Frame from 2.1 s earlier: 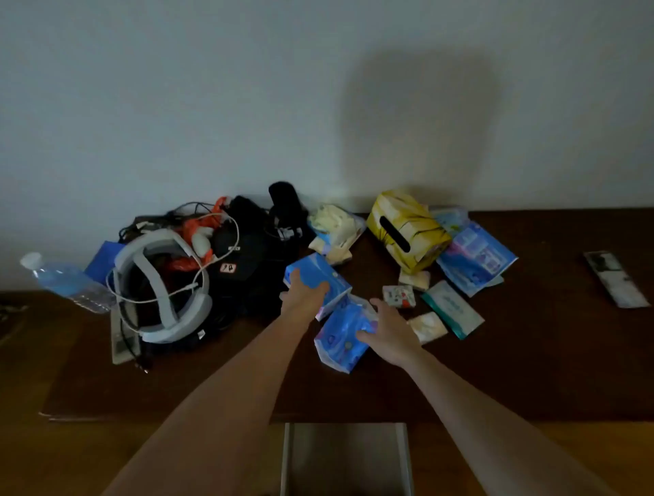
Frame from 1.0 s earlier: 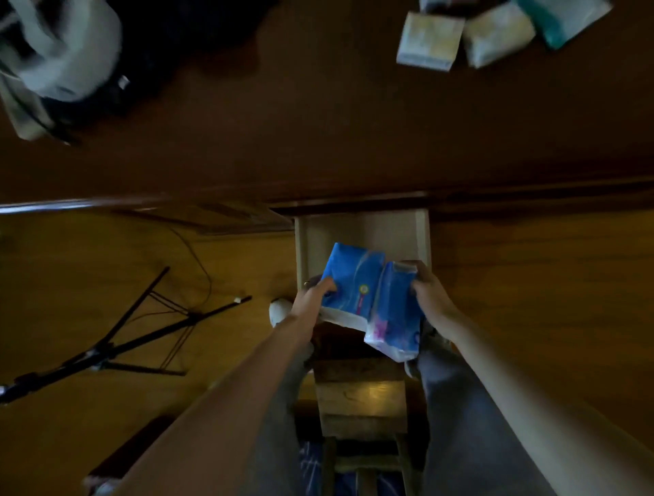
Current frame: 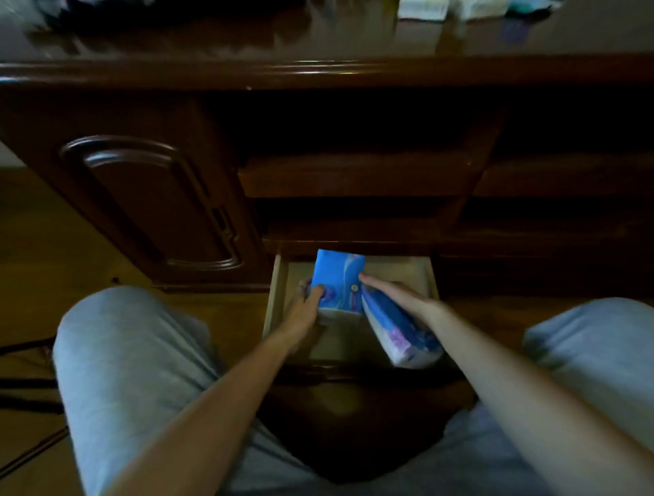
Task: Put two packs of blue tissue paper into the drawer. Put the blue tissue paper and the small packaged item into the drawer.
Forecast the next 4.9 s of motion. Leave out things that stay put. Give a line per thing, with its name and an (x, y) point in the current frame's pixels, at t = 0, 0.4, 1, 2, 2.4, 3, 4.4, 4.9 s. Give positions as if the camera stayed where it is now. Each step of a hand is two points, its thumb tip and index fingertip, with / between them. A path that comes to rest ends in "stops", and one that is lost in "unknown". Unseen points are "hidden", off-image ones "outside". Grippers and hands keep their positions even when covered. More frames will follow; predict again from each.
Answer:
blue tissue pack: (338, 283) (334, 292) (325, 314) (295, 342) stops
crumpled blue tissue pack: (400, 326) (391, 339) (367, 335) (339, 344) stops
small cream tissue packet: (423, 9) (423, 9) (423, 9) (423, 9) (423, 9) (423, 9) (445, 8) (442, 8)
left hand: (328, 287)/(321, 280) (321, 286)/(312, 284) (275, 308)/(273, 299) (291, 351)/(270, 327) (289, 349)/(262, 305) (308, 292)/(298, 262) (477, 3)/outside (480, 7)/outside
right hand: (357, 278)/(360, 294) (346, 289)/(346, 299) (334, 305)/(342, 309) (303, 315)/(316, 311) (342, 340)/(343, 313) (348, 280)/(353, 255) outside outside

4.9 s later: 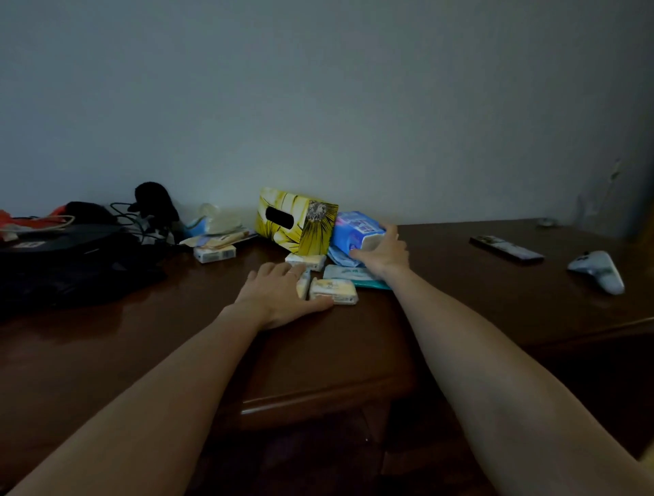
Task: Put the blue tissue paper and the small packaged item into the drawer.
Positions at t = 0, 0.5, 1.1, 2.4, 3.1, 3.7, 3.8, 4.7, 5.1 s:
blue and pink tissue pack: (358, 234) (367, 211) outside outside outside outside outside outside outside
small cream tissue packet: (304, 283) (273, 295) outside outside outside outside outside outside outside
left hand: (333, 299)/(301, 262) (307, 316)/(264, 277) outside outside outside outside outside outside outside
right hand: (349, 252)/(382, 228) (355, 233)/(402, 215) outside outside outside outside outside outside outside

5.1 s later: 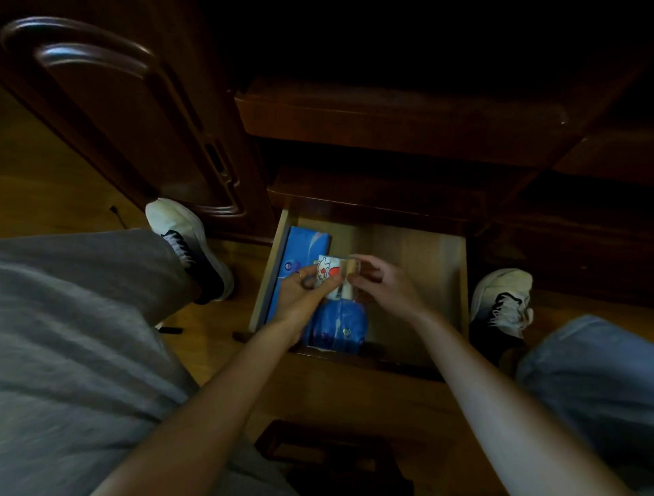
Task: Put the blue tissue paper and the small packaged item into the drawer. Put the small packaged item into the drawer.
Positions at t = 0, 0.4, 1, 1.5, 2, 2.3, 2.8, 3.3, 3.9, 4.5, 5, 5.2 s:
small red and white patterned packet: (329, 272) (365, 283) (416, 340) (436, 353) (436, 353) (436, 353) (436, 353) hidden hidden hidden hidden hidden
small cream tissue packet: (349, 278) (378, 290) hidden hidden hidden hidden hidden hidden hidden hidden hidden hidden
left hand: (338, 280)/(328, 270) (370, 295)/(359, 277) (337, 339)/(337, 325) (340, 336)/(340, 328) (340, 335)/(341, 330) (344, 336)/(331, 356) (354, 140)/(352, 133) outside outside outside outside outside
right hand: (351, 275)/(348, 257) (366, 273)/(371, 269) (407, 331)/(405, 319) (423, 309)/(426, 300) (426, 330)/(424, 323) (424, 332)/(426, 324) (480, 106)/(459, 84) outside outside outside outside outside

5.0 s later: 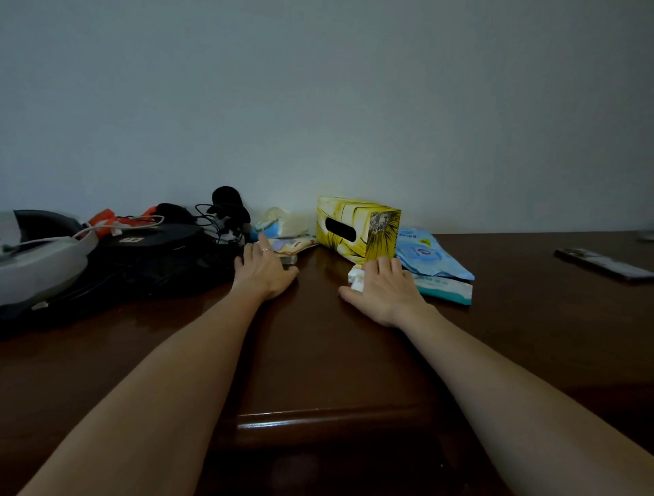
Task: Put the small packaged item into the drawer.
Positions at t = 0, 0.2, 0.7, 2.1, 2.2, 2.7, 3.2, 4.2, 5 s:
small cream tissue packet: (358, 284) (358, 282) (355, 279) outside outside outside outside outside outside
small cream tissue packet: (288, 261) (289, 256) (291, 261) outside outside outside outside hidden outside
left hand: (296, 267)/(261, 235) (307, 259)/(253, 226) (300, 263)/(271, 221) outside outside outside outside outside outside
right hand: (339, 285)/(366, 269) (338, 285)/(365, 267) (336, 285)/(360, 276) outside outside outside outside outside outside

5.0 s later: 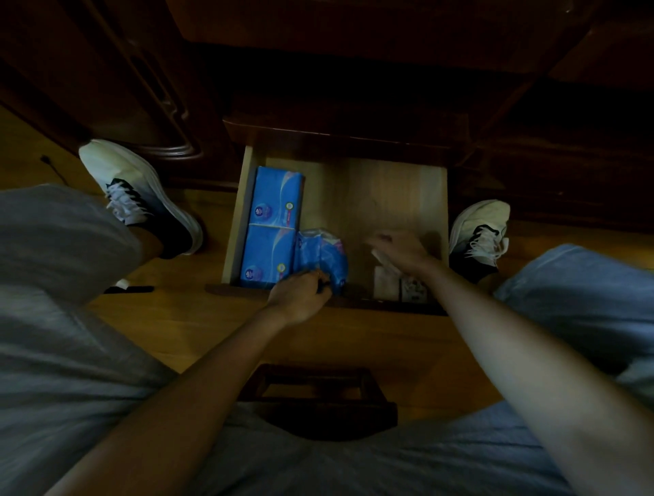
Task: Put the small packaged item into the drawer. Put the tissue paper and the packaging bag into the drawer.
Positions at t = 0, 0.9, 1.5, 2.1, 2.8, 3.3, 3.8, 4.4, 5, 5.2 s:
small cream tissue packet: (384, 259) (357, 282) stops
pale yellow soft tissue pack: hidden hidden hidden outside outside outside outside hidden (313, 231) (328, 259)
flat purple and cream packaging bag: hidden hidden hidden outside outside outside outside hidden (383, 232) (390, 228)
left hand: (331, 285)/(329, 274) (344, 297)/(330, 292) (345, 296)/(331, 291) outside outside outside outside unknown
right hand: (363, 237)/(366, 241) (363, 275)/(365, 268) (365, 265)/(362, 255) unknown

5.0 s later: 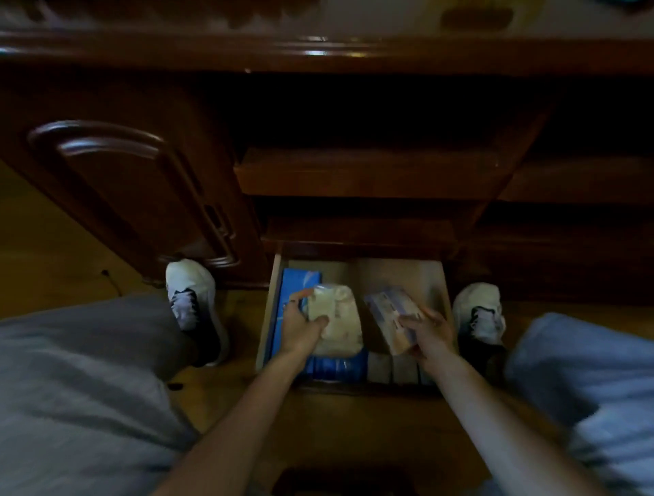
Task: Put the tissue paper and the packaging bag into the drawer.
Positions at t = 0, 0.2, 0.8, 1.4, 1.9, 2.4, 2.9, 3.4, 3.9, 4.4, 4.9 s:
pale yellow soft tissue pack: (335, 320) (349, 345) (355, 352) (352, 353) (349, 351) (347, 352) (351, 354) (351, 350) (344, 348) stops
flat purple and cream packaging bag: (394, 318) (399, 314) (415, 309) (401, 296) (385, 297) (386, 316) (392, 331) (397, 331) stops
left hand: (327, 318)/(315, 289) (334, 340)/(329, 320) (368, 340)/(347, 315) (365, 341)/(361, 305) (349, 355)/(348, 316) (344, 356)/(346, 314) (362, 347)/(358, 314) (362, 341)/(356, 306) (370, 338)/(370, 330) (361, 352)/(359, 349) (370, 192)/(381, 178)
right hand: (396, 319)/(413, 308) (404, 319)/(423, 304) (416, 315)/(435, 303) (415, 301)/(410, 281) (405, 296)/(397, 288) (389, 320)/(386, 301) (389, 336)/(382, 313) (403, 338)/(389, 311) (419, 312)/(418, 304) (430, 331)/(435, 336) (470, 170)/(457, 156)

